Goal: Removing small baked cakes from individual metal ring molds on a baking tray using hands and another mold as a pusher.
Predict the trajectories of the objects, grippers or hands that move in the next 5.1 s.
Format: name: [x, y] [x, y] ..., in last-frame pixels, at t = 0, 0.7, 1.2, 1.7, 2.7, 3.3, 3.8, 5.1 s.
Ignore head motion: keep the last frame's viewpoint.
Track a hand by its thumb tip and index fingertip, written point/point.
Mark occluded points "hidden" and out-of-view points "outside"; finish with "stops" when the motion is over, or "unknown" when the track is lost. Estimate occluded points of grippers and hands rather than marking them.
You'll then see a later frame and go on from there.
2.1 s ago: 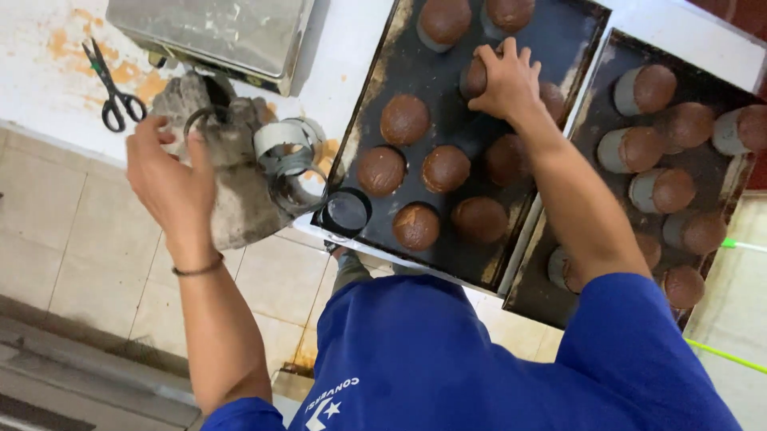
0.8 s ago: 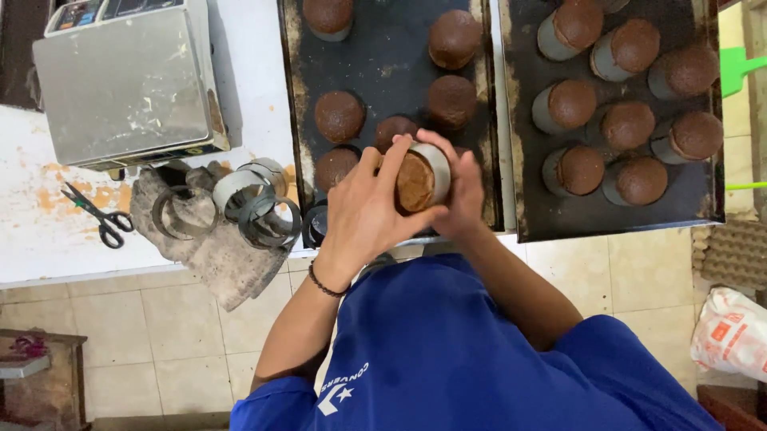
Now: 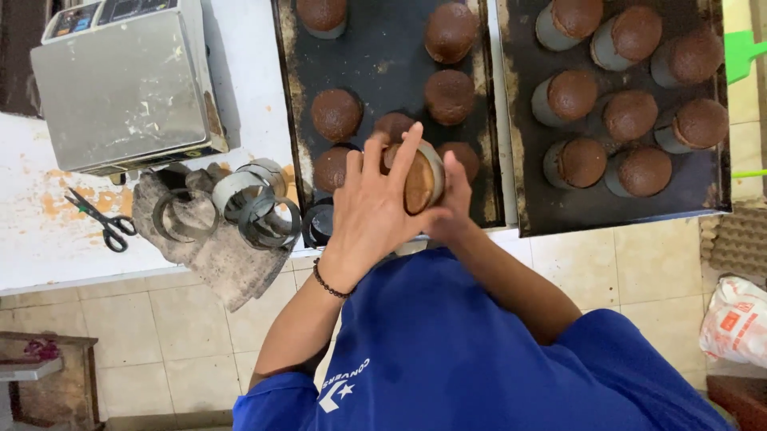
brown domed cake: [416, 180] [403, 198] [402, 203] [404, 201] [400, 216] [399, 208] [406, 209] [407, 226]
tall metal ring mold: [427, 175] [409, 190] [406, 199] [412, 193] [406, 208] [406, 199] [416, 200] [419, 216]
left hand: [445, 213]/[419, 124] [383, 163]/[376, 169] [385, 165]/[373, 177] [370, 169]/[372, 172] [379, 178]/[375, 186] [391, 173]/[394, 163] [392, 173]/[386, 180] [412, 177]/[411, 178]
right hand: [455, 147]/[402, 139] [421, 148]/[384, 155] [407, 160]/[380, 170] [455, 148]/[403, 146] [406, 170]/[386, 180] [412, 163]/[381, 179] [441, 164]/[404, 153] [409, 167]/[381, 180]

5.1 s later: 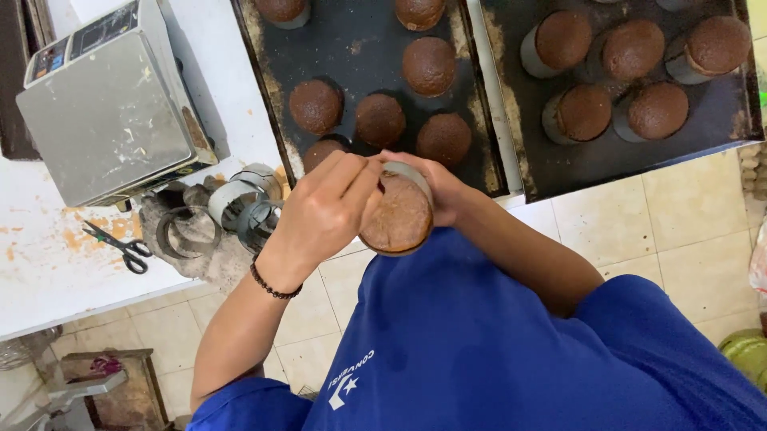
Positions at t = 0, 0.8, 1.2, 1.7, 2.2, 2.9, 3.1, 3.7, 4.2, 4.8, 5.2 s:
brown domed cake: [397, 214] [403, 205] [396, 190] [400, 207] [397, 198] [403, 173] [403, 159] [399, 149] [424, 147] [410, 144] [405, 142]
tall metal ring mold: [401, 205] [405, 198] [399, 181] [402, 197] [400, 190] [421, 170] [422, 159] [419, 153] [395, 143] [376, 136] [370, 134]
left hand: [377, 170]/[379, 170] [385, 163]/[378, 172] [373, 153]/[368, 155] [387, 165]/[372, 175] [373, 158]/[377, 158] [434, 203]/[422, 128] [449, 202]/[404, 149] [409, 176]/[403, 182] [379, 154]/[382, 171] [355, 139]/[366, 161] [349, 136]/[361, 153]
right hand: [389, 153]/[363, 171] [398, 143]/[372, 164] [409, 139]/[373, 140] [392, 147]/[376, 172] [397, 140]/[382, 175] [442, 148]/[407, 121] [451, 129]/[414, 115] [457, 129]/[426, 105] [400, 193]/[411, 105] [394, 174]/[405, 102] [393, 172]/[403, 100]

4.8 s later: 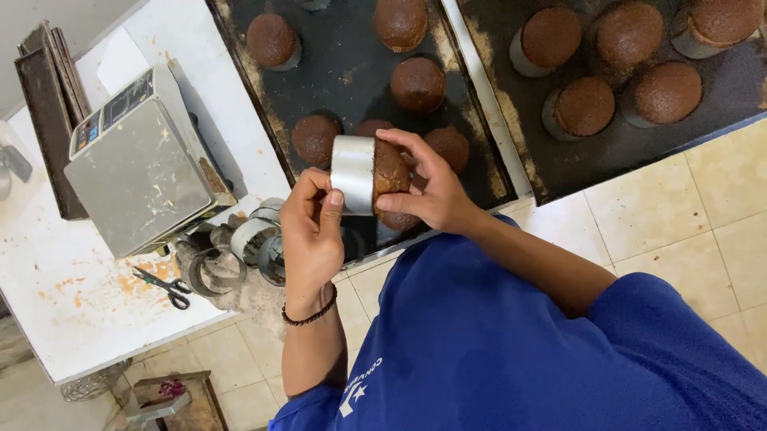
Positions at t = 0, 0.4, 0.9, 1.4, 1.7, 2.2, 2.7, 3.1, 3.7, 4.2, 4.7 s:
brown domed cake: [389, 175] [384, 175] [373, 158] [390, 174] [403, 174] [405, 179] [411, 179] [416, 190] [423, 154] [406, 173] [386, 190]
tall metal ring mold: [354, 175] [348, 173] [379, 157] [387, 180] [386, 183] [382, 192] [386, 190] [285, 180] [176, 293] stops
left hand: [331, 183]/[343, 202] [327, 179]/[340, 193] [386, 213]/[361, 190] [373, 226]/[385, 231] [372, 240]/[389, 238] [367, 252]/[388, 244] [367, 246]/[387, 237] [296, 250]/[320, 241] [192, 314]/[187, 311] [180, 301]/[170, 284] [338, 266]/[306, 159]
right hand: [377, 206]/[380, 136] [376, 204]/[377, 135] [399, 158]/[383, 120] [419, 153]/[372, 129] [427, 160]/[381, 136] [416, 163]/[411, 174] [427, 173]/[448, 192] [434, 173]/[364, 154] [381, 209]/[366, 139] [355, 230]/[331, 161] [344, 250]/[325, 154]

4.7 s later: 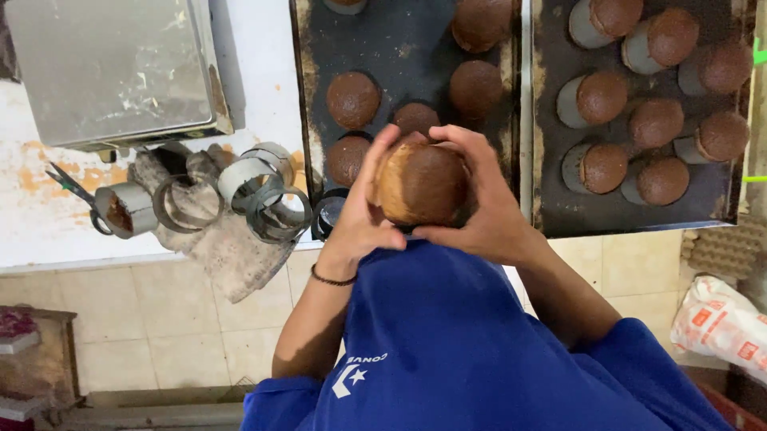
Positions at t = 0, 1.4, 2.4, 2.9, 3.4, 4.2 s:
brown domed cake: [422, 184] [411, 44] stops
brown domed cake: outside outside [367, 137] [440, 179] [446, 189] [454, 194]
metal ring mold: [345, 7] [345, 7] [398, 122] [456, 169] [460, 179] [463, 182]
left hand: [408, 250]/[390, 124] [274, 262]/[283, 211] [414, 198]/[327, 94] [479, 236]/[443, 123] [457, 241]/[474, 141] [490, 246]/[476, 138]
right hand: [415, 235]/[452, 130] [352, 32]/outside [408, 108]/[359, 82] [496, 173]/[453, 118] [488, 150]/[453, 129] [493, 160]/[460, 136]

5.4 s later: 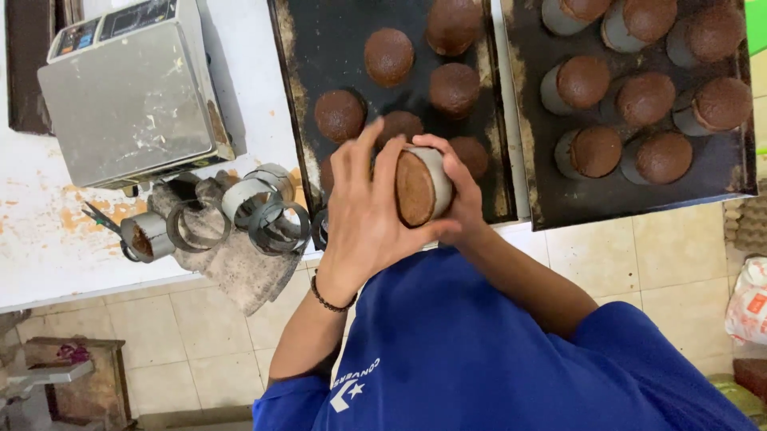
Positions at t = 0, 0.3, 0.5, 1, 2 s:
brown domed cake: [413, 187] [412, 191] [421, 192] [411, 212] [415, 177]
metal ring mold: [430, 182] [427, 182] [430, 182] [423, 202] [378, 203]
left hand: [463, 227]/[401, 138] [450, 206]/[413, 151] [454, 237]/[416, 141] [394, 185]/[378, 192] [337, 189]/[334, 206]
right hand: [449, 160]/[419, 143] [465, 160]/[415, 136] [455, 157]/[425, 146] [433, 164]/[402, 164] [419, 136]/[383, 154]

